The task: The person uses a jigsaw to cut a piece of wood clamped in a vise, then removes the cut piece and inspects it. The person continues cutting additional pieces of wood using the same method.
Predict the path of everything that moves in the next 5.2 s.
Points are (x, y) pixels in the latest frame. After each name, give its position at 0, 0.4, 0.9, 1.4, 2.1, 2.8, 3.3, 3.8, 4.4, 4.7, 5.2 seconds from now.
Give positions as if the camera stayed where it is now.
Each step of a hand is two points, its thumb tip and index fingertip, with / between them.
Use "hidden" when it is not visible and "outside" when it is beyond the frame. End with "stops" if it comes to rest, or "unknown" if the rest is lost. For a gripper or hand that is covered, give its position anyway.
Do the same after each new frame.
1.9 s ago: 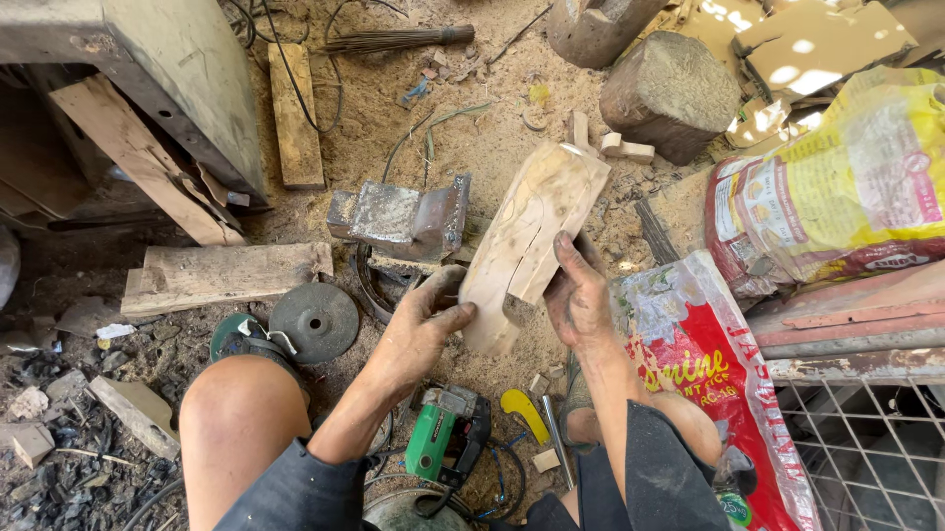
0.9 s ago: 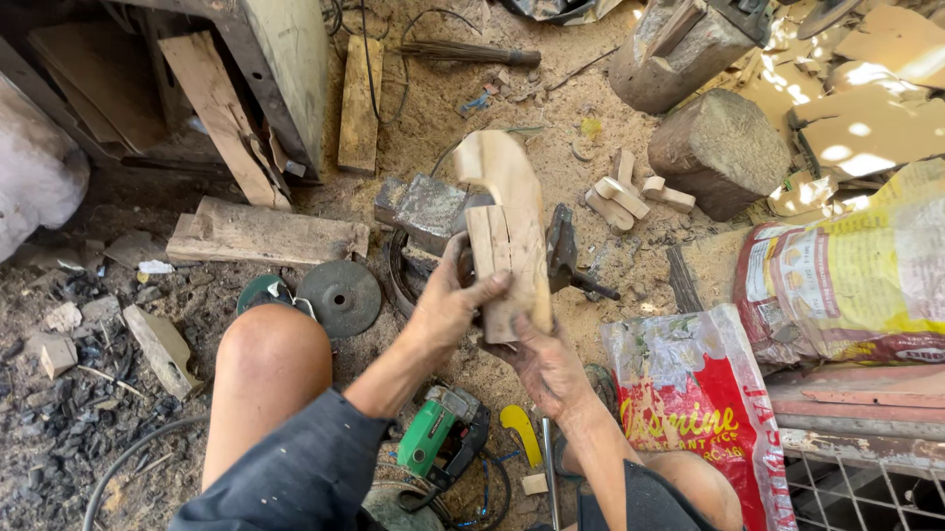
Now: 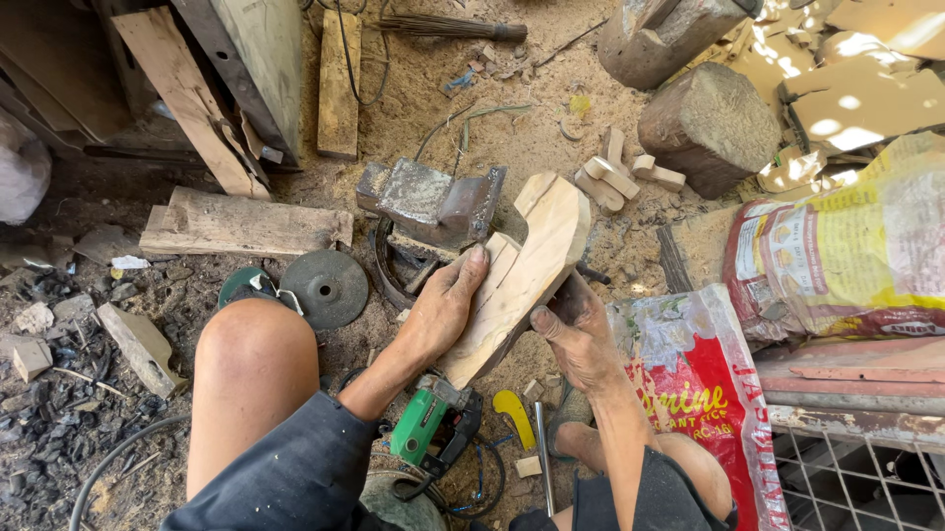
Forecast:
pale curved wood block: (517, 277) (510, 289) (511, 282) (529, 274) (528, 274) (525, 285) (514, 293) (515, 290) (514, 289) (507, 295) (503, 272)
left hand: (481, 252)/(499, 264) (479, 253)/(472, 262) (494, 325)/(472, 297) (467, 277)/(474, 275) (458, 271)/(473, 273) (488, 290)/(498, 299) (489, 298)/(495, 309) (473, 289)/(487, 295) (493, 307)/(485, 302) (495, 311)/(468, 294) (486, 287)/(467, 276)
right hand: (538, 314)/(535, 258) (535, 289)/(530, 263) (541, 274)/(528, 262) (573, 272)/(558, 258) (572, 271)/(558, 255) (569, 271)/(549, 259) (556, 273)/(538, 256) (557, 273)/(539, 257) (554, 274)/(538, 258) (532, 280)/(520, 271) (537, 291)/(536, 276)

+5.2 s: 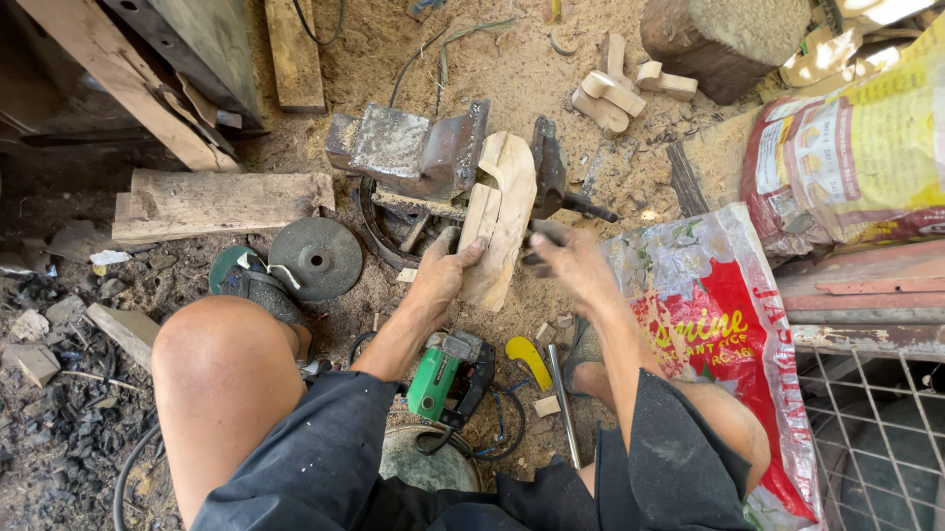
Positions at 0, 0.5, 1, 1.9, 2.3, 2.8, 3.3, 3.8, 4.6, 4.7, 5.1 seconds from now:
pale curved wood block: (499, 221) (499, 226) (497, 231) (496, 223) (491, 222) (499, 209) (498, 199) (501, 192) stops
dark metal vise handle bar: (592, 208) (580, 213) (574, 179) (576, 182) (577, 182) (607, 189) (602, 175) (594, 200) (601, 190) (597, 159) (576, 198)
left hand: (481, 242)/(461, 230) (483, 244)/(458, 235) (482, 251)/(457, 241) (481, 244)/(455, 235) (478, 246)/(453, 236) (481, 241)/(456, 234) (479, 230)/(453, 223) (484, 222)/(464, 215) stops
right hand: (538, 239)/(536, 222) (574, 241)/(585, 233) (551, 277)/(572, 257) (544, 285)/(570, 260) (556, 262)/(550, 258) (570, 204)/(555, 204) (634, 170)/(600, 177) (575, 224)/(561, 218) (597, 211)/(564, 215) (581, 224)/(558, 226) (599, 145)/(573, 154)

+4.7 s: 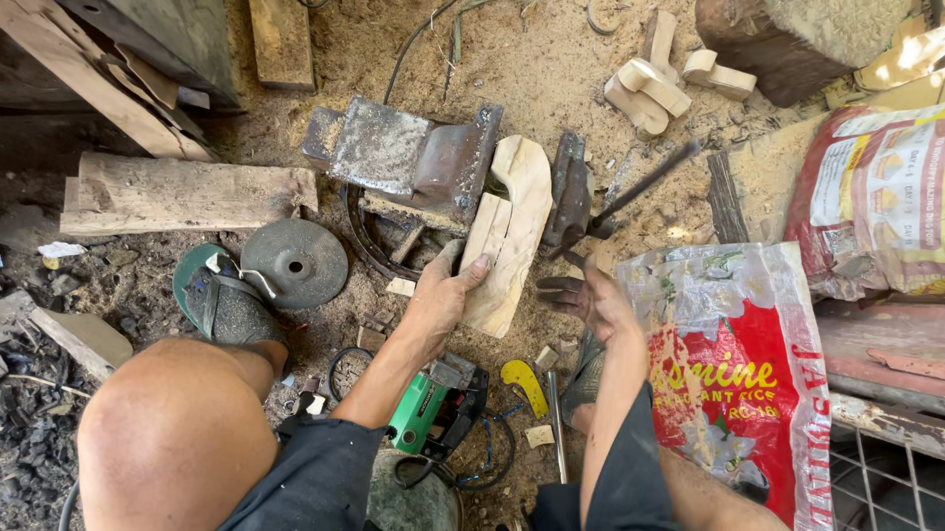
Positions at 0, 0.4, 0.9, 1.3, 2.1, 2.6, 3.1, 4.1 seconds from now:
dark metal vise handle bar: (628, 196) (597, 252) (613, 216) (588, 226) (602, 238) (615, 208) (604, 206) (610, 230)
left hand: (488, 257)/(465, 240) (486, 258)/(464, 241) (486, 260)/(465, 242) (489, 264)/(463, 243) (503, 257)/(466, 257) (511, 270)/(476, 270) (491, 254)/(467, 249) (420, 353)/(424, 354)
right hand: (599, 250)/(572, 243) (629, 161)/(597, 165) (590, 230)/(572, 224) (564, 291)/(555, 298) (665, 214)/(643, 211) (676, 119)/(660, 122) (661, 100)/(643, 109) (458, 410)/(462, 406)

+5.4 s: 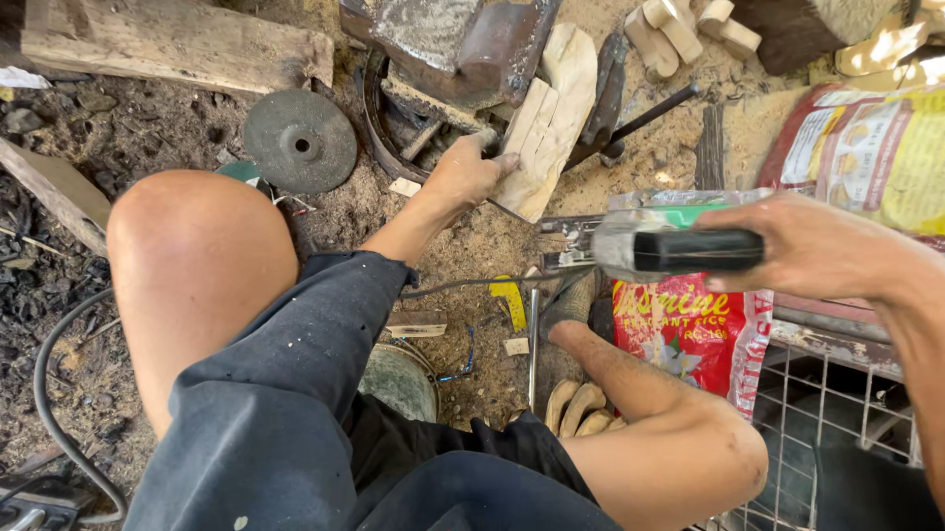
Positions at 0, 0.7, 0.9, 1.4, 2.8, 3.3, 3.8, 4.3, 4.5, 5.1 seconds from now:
green and black jigsaw: (657, 243) (632, 216) (625, 211) (618, 212) (597, 214) (590, 215) (587, 214) (586, 216) (587, 218) (578, 215)
left hand: (517, 160)/(500, 140) (516, 159)/(505, 157) (515, 159)/(505, 158) (515, 159)/(503, 155) stops
right hand: (703, 296)/(689, 250) (694, 261)/(683, 232) (702, 250)/(696, 233) (694, 248)/(684, 223) (662, 260)/(665, 224) (652, 261)/(660, 227) (652, 258)/(659, 230) (647, 261)/(655, 232) (648, 262)/(655, 232) (644, 260)/(648, 227)

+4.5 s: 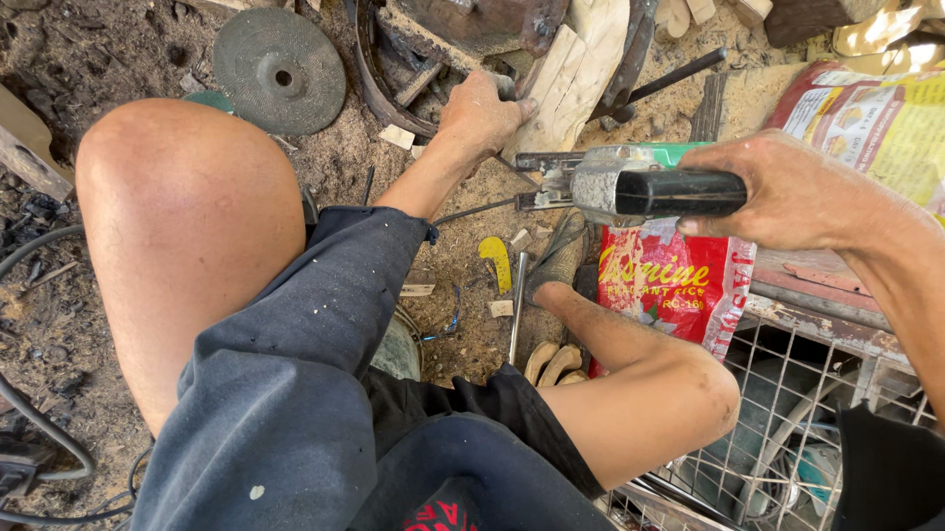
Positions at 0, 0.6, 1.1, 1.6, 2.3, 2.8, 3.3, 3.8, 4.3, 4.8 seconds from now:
green and black jigsaw: (638, 181) (632, 178) (628, 181) (667, 253) (550, 317) (614, 258) (614, 236) (611, 236) (607, 230) (606, 226)
left hand: (533, 109)/(515, 100) (533, 110)/(516, 98) (530, 109)/(514, 100) outside (472, 257)/(459, 256) (542, 235)/(530, 239) (561, 233)/(525, 225) (563, 235)/(540, 225) (563, 235)/(551, 224) (561, 233)/(552, 223)
right hand: (680, 232)/(688, 199) (676, 230)/(681, 194) (676, 234)/(675, 188) (697, 313)/(687, 276) (552, 338)/(548, 324) (627, 283)/(631, 264) (631, 259)/(634, 239) (628, 258)/(632, 251) stops

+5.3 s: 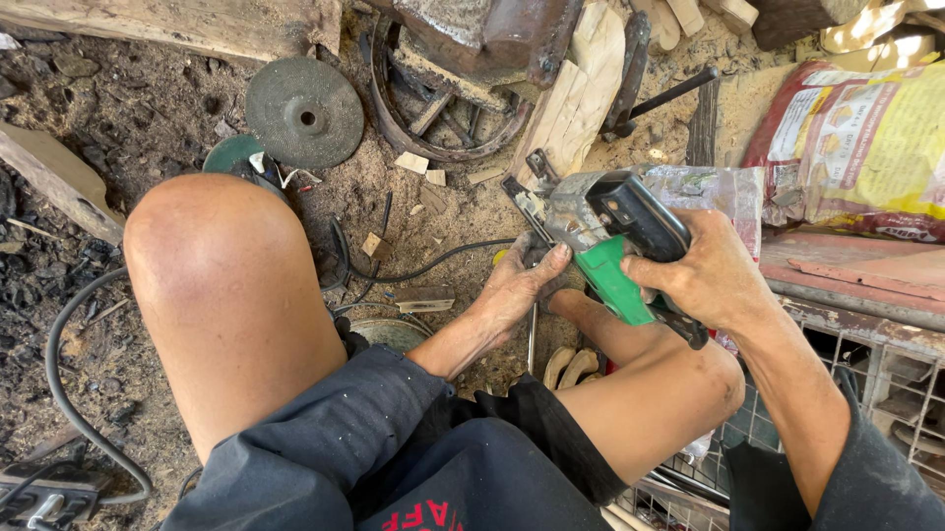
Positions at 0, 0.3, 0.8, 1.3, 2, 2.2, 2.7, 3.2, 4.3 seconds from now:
left hand: (563, 249)/(556, 238) (562, 246)/(555, 235) (561, 246)/(551, 232) (559, 243)/(546, 230) (556, 240)/(543, 226) (554, 239)/(542, 227) (555, 234)/(542, 224) (553, 231)/(534, 222) (553, 224)/(525, 218)
right hand: (626, 266)/(636, 261) (627, 264)/(634, 258) (623, 258)/(635, 254) (621, 259)/(630, 250) (615, 257)/(619, 249) (611, 257)/(618, 248) (609, 255)/(618, 242) (610, 252)/(614, 234) (607, 247)/(612, 241)

